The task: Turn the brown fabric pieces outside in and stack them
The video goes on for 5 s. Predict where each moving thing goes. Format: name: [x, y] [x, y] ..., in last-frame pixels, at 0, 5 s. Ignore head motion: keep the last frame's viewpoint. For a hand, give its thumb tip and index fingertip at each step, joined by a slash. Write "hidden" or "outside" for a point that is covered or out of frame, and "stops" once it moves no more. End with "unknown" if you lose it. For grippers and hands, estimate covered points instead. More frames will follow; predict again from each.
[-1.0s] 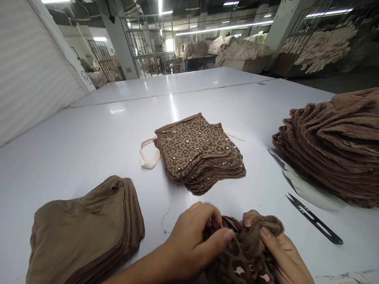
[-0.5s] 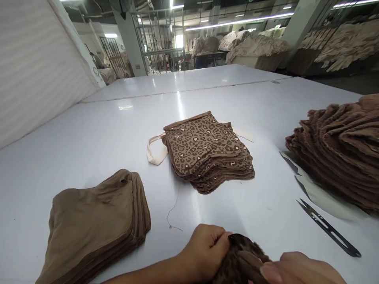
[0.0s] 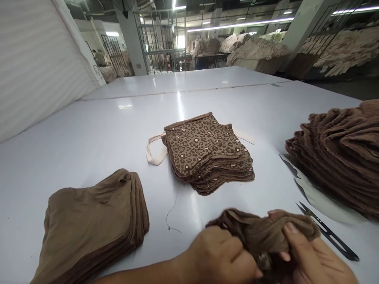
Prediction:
brown fabric piece with leopard-print side: [265, 241] [240, 259]
left hand: [263, 274]/[240, 273] [242, 259]/[235, 261]
right hand: [280, 219]/[272, 214] [243, 223]/[243, 236]

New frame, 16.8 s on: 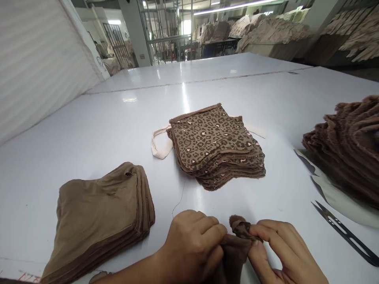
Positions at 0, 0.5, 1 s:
brown fabric piece with leopard-print side: [234, 254] [221, 244] [221, 254]
left hand: [215, 237]/[226, 236] [210, 228]/[217, 220] [227, 247]/[227, 249]

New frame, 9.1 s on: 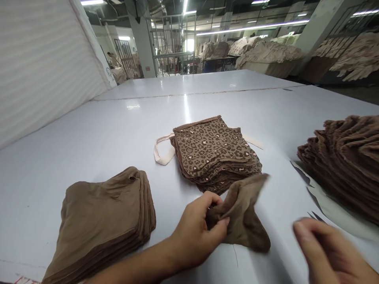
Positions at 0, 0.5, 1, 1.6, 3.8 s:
brown fabric piece with leopard-print side: [242, 215] [226, 232] [225, 234] [225, 241] [212, 243]
left hand: [227, 221]/[224, 214] [227, 206]/[230, 216] [222, 202]/[216, 208] [231, 225]/[230, 221] [230, 224]/[227, 221]
right hand: [282, 229]/[284, 222] [245, 227]/[245, 236] [246, 234]/[241, 221] [240, 229]/[247, 238] unknown

